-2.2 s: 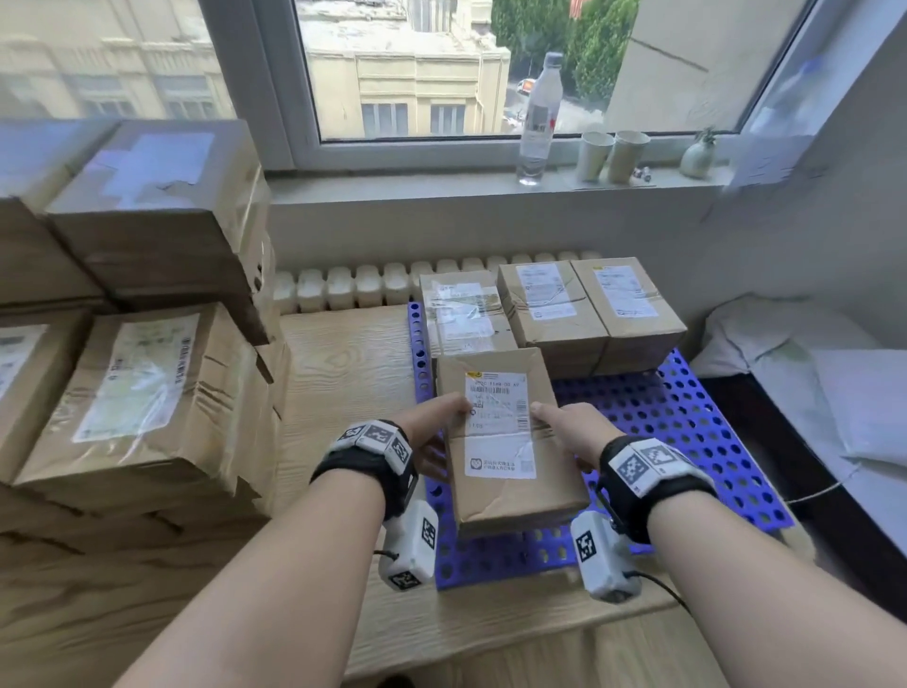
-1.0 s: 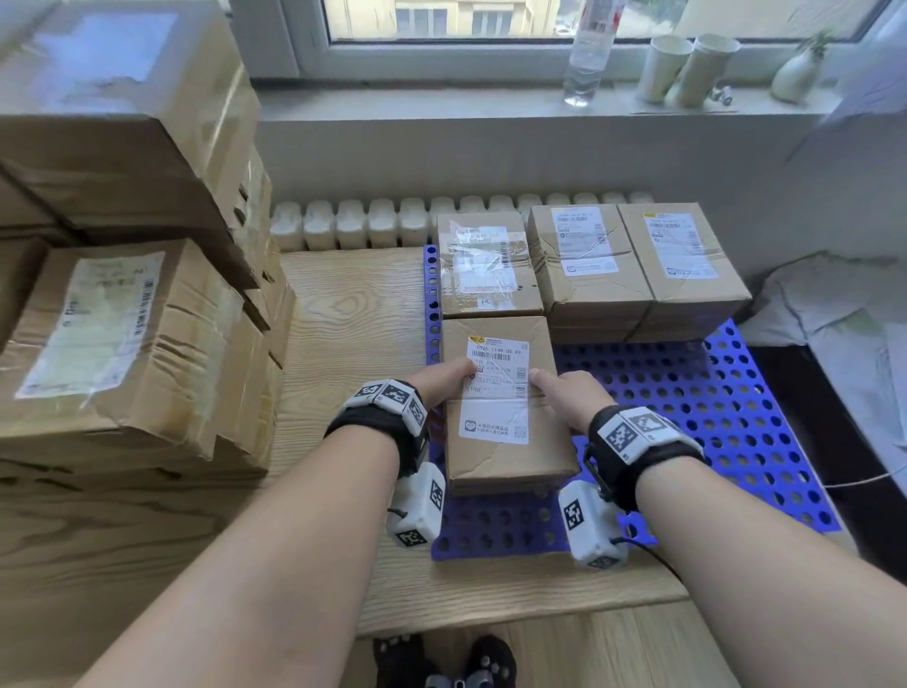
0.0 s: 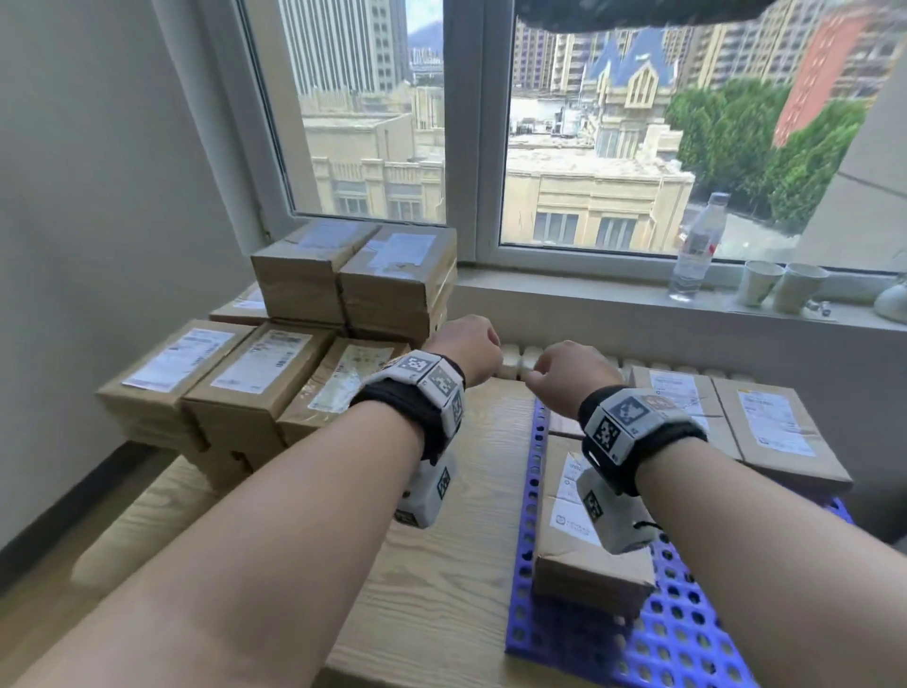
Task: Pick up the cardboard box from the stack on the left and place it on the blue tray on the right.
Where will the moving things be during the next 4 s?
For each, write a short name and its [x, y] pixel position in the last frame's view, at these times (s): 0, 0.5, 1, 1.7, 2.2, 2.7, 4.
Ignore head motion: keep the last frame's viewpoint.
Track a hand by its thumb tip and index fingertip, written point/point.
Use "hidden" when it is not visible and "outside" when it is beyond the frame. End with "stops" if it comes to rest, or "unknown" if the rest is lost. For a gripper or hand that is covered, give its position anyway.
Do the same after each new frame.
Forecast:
cardboard box with white label and yellow sticker: [312, 265] [312, 265] [312, 265] [309, 256] [288, 243] [258, 174] [601, 237]
left hand: [489, 347]/[503, 347] [340, 248]/[357, 254] [267, 229]/[269, 224] [283, 255]/[288, 272] [257, 244]/[268, 259] [222, 209]/[239, 203] [554, 200]/[567, 247]
right hand: [531, 373]/[539, 391] [396, 283]/[403, 300] [324, 243]/[330, 254] [318, 249]/[336, 249] [297, 235]/[317, 229] [291, 202]/[314, 200] [656, 224]/[665, 266]

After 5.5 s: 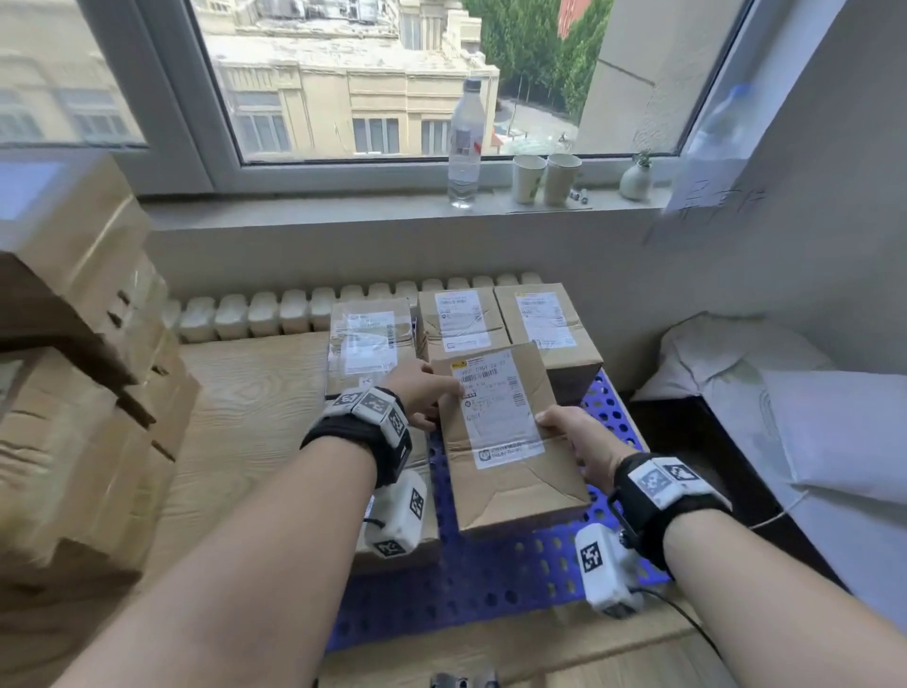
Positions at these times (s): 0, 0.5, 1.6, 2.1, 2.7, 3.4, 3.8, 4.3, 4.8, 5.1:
cardboard box with white label and yellow sticker: [505, 433] [491, 453] [486, 453] [496, 454] stops
cardboard box with torn white label: [57, 241] [57, 241] [57, 241] [57, 241] [57, 241] [42, 241] [29, 242] outside [6, 176] [190, 232]
left hand: [466, 392]/[447, 388] [447, 422]/[434, 396] [442, 397]/[434, 389] [381, 376]/[386, 381] [102, 233]/[129, 243] outside outside outside outside/[77, 177] [101, 134]/[222, 209]
right hand: [533, 412]/[530, 418] [518, 437]/[513, 446] [514, 396]/[522, 394] [459, 371]/[475, 401] [208, 279]/[230, 322] [49, 210]/[117, 249] [34, 205]/[93, 258] [11, 184]/[36, 200] [84, 212]/[115, 230] [329, 261]/[294, 282]

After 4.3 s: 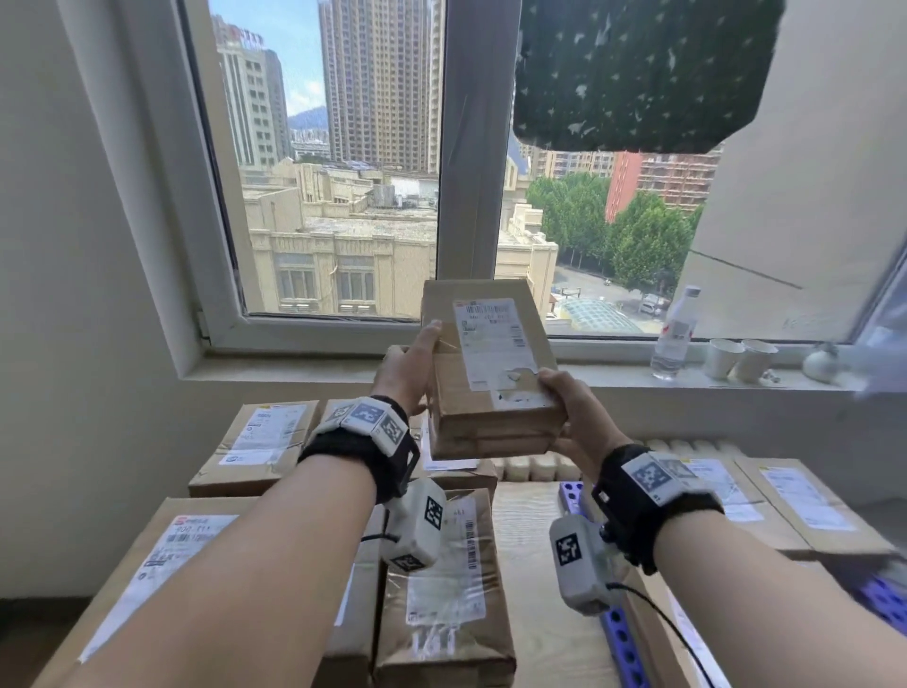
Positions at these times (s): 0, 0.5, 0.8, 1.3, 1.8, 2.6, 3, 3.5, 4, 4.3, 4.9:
cardboard box with torn white label: [490, 365] [616, 384] [753, 429] outside outside outside outside outside outside stops
left hand: [440, 312]/[432, 351] [563, 336]/[563, 373] [730, 374]/[681, 403] outside/[901, 517] outside [855, 591]/[831, 573] [859, 600]/[809, 558] [850, 600]/[811, 555] [817, 589]/[794, 570] [780, 600]/[755, 584] [598, 671]/[592, 659]
right hand: [538, 378]/[526, 385] [693, 416]/[669, 422] [835, 458]/[811, 471] outside outside outside outside outside [869, 588]/[846, 565] [819, 603]/[793, 578] [645, 669]/[624, 650]

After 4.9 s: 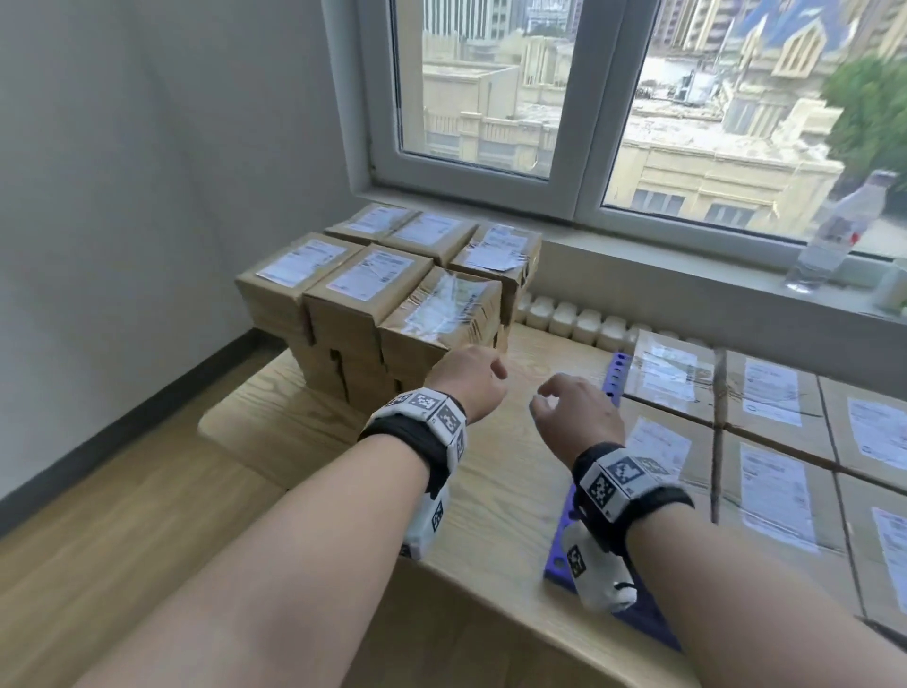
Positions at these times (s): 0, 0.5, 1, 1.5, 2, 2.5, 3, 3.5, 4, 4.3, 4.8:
cardboard box with taped white label: [293, 279] [293, 279] [293, 279] [295, 280] [304, 281] [281, 234] [301, 190] [428, 229] [639, 333] [726, 370] [737, 331]
left hand: [503, 380]/[507, 379] [328, 298]/[341, 302] [261, 251]/[271, 251] [280, 256]/[269, 279] [299, 258]/[304, 301] [265, 205]/[268, 245] [262, 155]/[296, 204] [389, 196]/[405, 232] [600, 300]/[611, 335] [696, 329]/[694, 369] [721, 319]/[701, 332]
right hand: [536, 392]/[537, 390] [360, 305]/[365, 307] [296, 253]/[297, 260] [290, 251]/[292, 264] [294, 249]/[298, 260] [284, 206]/[300, 204] [285, 157]/[336, 184] [422, 198]/[468, 224] [655, 340]/[696, 337] [755, 394]/[762, 393] [773, 341]/[758, 344]

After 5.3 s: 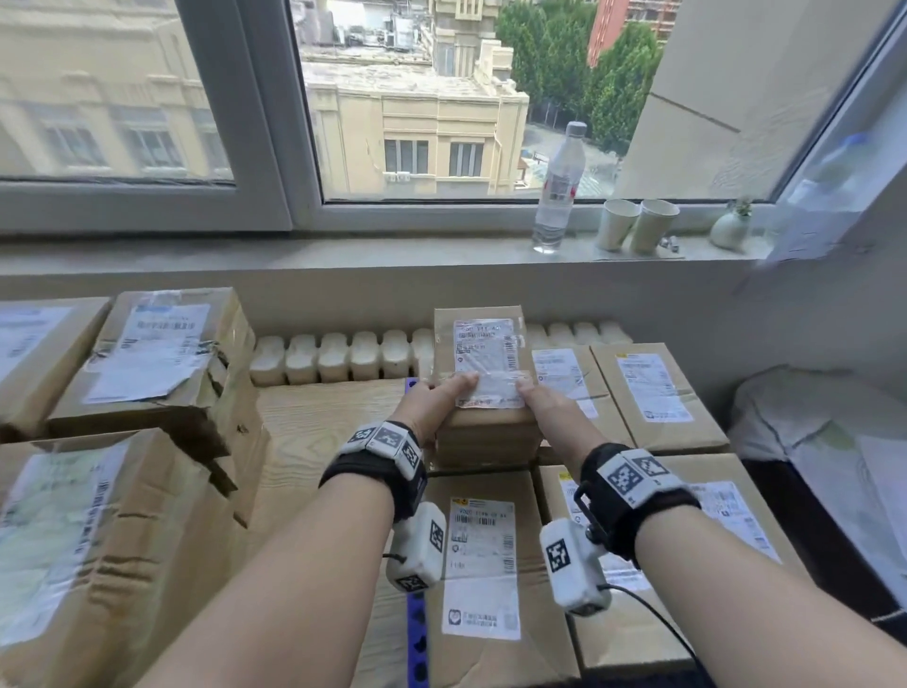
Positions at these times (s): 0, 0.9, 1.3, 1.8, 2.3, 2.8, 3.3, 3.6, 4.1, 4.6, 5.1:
left hand: [483, 368]/[457, 386] [479, 370]/[437, 388] [461, 395]/[425, 376] [343, 483]/[341, 444] outside outside outside outside outside outside unknown
right hand: [518, 376]/[508, 385] [513, 378]/[520, 388] [517, 405]/[521, 371] [437, 496]/[446, 478] [70, 629]/[132, 573] outside outside outside outside outside outside

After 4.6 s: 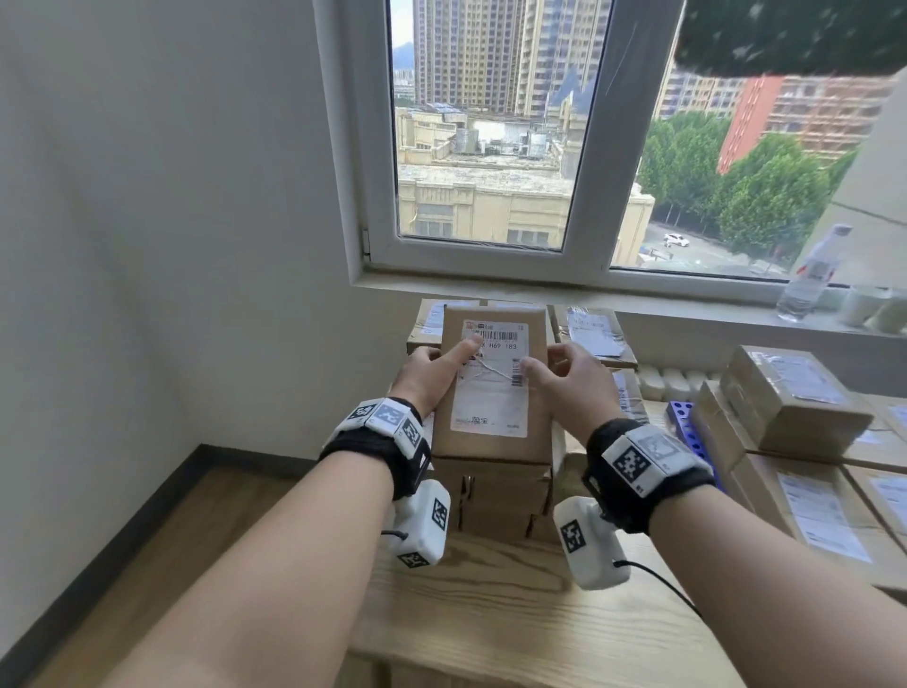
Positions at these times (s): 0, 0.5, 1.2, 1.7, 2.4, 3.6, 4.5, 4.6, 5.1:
cardboard box with scratched white label: [492, 386] [600, 445] outside outside outside [879, 396] outside stops
left hand: [483, 330]/[449, 355] [582, 379]/[541, 379] outside/[831, 415] outside outside [864, 386]/[839, 364] [855, 367]/[828, 353] [840, 370]/[815, 356] [768, 379]/[747, 370]
right hand: [522, 357]/[538, 356] [656, 406]/[663, 406] outside outside outside [896, 384]/[873, 403] [889, 370]/[869, 368] [875, 372]/[858, 375] [806, 385]/[796, 396]

